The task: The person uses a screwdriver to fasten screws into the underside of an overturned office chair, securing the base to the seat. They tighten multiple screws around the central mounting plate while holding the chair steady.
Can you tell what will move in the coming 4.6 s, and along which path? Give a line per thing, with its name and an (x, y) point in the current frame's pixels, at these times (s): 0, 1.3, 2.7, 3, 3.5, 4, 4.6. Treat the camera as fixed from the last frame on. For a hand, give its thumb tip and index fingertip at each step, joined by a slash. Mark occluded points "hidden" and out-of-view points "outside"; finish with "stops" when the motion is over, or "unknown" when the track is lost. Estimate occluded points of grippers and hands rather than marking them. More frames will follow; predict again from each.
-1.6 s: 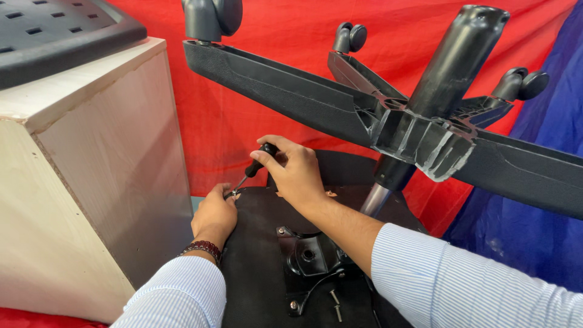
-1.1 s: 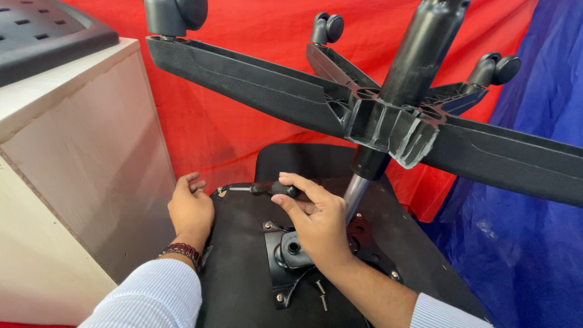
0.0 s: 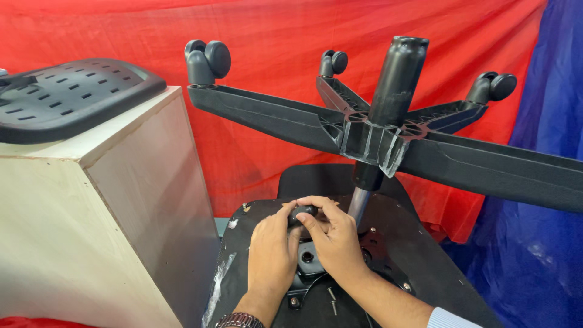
black-handled screwdriver: (301, 216) (229, 216) (217, 179) (220, 178) (222, 178) (227, 169) (235, 170)
left hand: (300, 227)/(293, 204) (243, 211)/(242, 219) (228, 177)/(225, 174) (231, 178)/(226, 172) (233, 178)/(227, 171) (237, 175)/(223, 174) (250, 166)/(239, 184)
right hand: (300, 216)/(298, 203) (332, 235)/(327, 234) stops

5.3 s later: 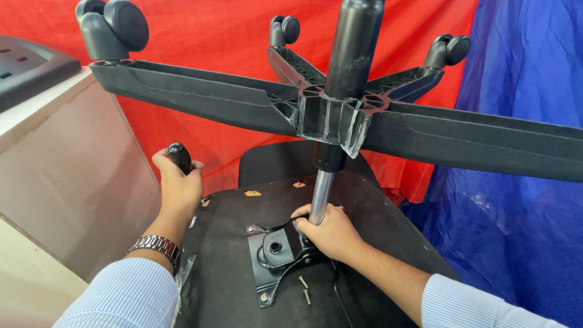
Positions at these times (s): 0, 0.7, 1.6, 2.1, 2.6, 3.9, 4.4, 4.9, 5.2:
black-handled screwdriver: (184, 163) (186, 161) (176, 152) (177, 157) (200, 152) (201, 151) (197, 166) (178, 145) (203, 148)
left hand: (194, 171)/(173, 151) (200, 147)/(192, 163) (181, 146)/(186, 152) (183, 136)/(183, 149) (188, 134)/(205, 149) (191, 128)/(191, 137) (182, 124)/(194, 148) (186, 129)/(185, 138) (193, 127)/(198, 131)

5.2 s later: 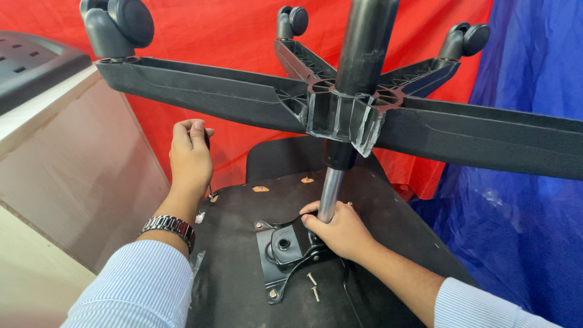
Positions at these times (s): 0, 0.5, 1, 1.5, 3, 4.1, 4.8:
black-handled screwdriver: (207, 143) (186, 143) (182, 145) (188, 158) (184, 151) (186, 156) (196, 162)
left hand: (197, 122)/(202, 126) (195, 121)/(191, 135) (190, 122)/(188, 138) (195, 138)/(199, 153) (194, 137)/(185, 143) (196, 134)/(191, 148) (174, 126)/(200, 153)

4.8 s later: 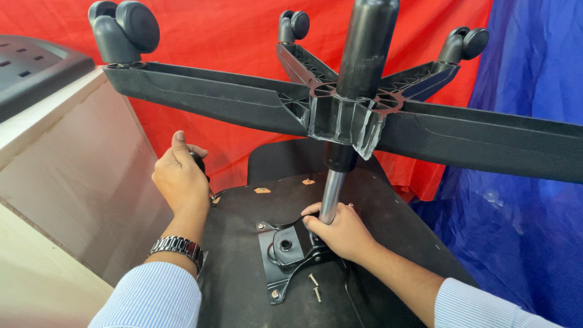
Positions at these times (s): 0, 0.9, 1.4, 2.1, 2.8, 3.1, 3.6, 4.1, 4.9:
black-handled screwdriver: (199, 165) (180, 161) (185, 154) (183, 163) (194, 167) (184, 173) (195, 163) (203, 164) (198, 173)
left hand: (177, 129)/(202, 156) (191, 129)/(191, 161) (191, 130)/(193, 138) (193, 139)/(191, 150) (209, 145)/(191, 161) (202, 151)/(186, 161) (203, 145)/(194, 134) (191, 149)/(201, 147) (194, 151)/(182, 148)

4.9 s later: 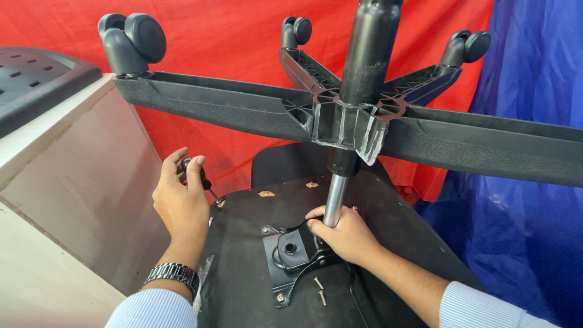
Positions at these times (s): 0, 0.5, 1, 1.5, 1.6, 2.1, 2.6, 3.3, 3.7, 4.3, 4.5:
black-handled screwdriver: (202, 179) (208, 176) (196, 172) (211, 174) (211, 170) (212, 169) (211, 179) (210, 176) (207, 175) (205, 168) (202, 172)
left hand: (198, 157)/(187, 155) (195, 160)/(212, 169) (206, 149)/(204, 164) (210, 148)/(210, 154) (201, 147)/(210, 152) (196, 150)/(213, 167) (198, 141)/(212, 170) (185, 142)/(206, 174) (215, 148)/(215, 168) (219, 149)/(213, 151) (211, 154)/(211, 150)

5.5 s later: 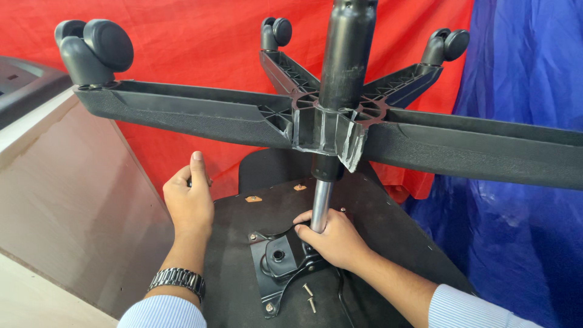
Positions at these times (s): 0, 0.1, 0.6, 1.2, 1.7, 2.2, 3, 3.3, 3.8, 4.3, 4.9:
black-handled screwdriver: (189, 183) (190, 182) (179, 200) (180, 188) (183, 186) (187, 184) (179, 199) (172, 186) (179, 175) (185, 186) (178, 184)
left hand: (197, 154)/(208, 187) (198, 158)/(206, 179) (167, 165)/(166, 183) (194, 168)/(165, 161) (191, 169)/(180, 165) (172, 169)/(187, 171) (176, 174)/(162, 190) (177, 168)/(177, 168) (190, 169)/(179, 175) (166, 169)/(187, 175) (189, 166)/(183, 178)

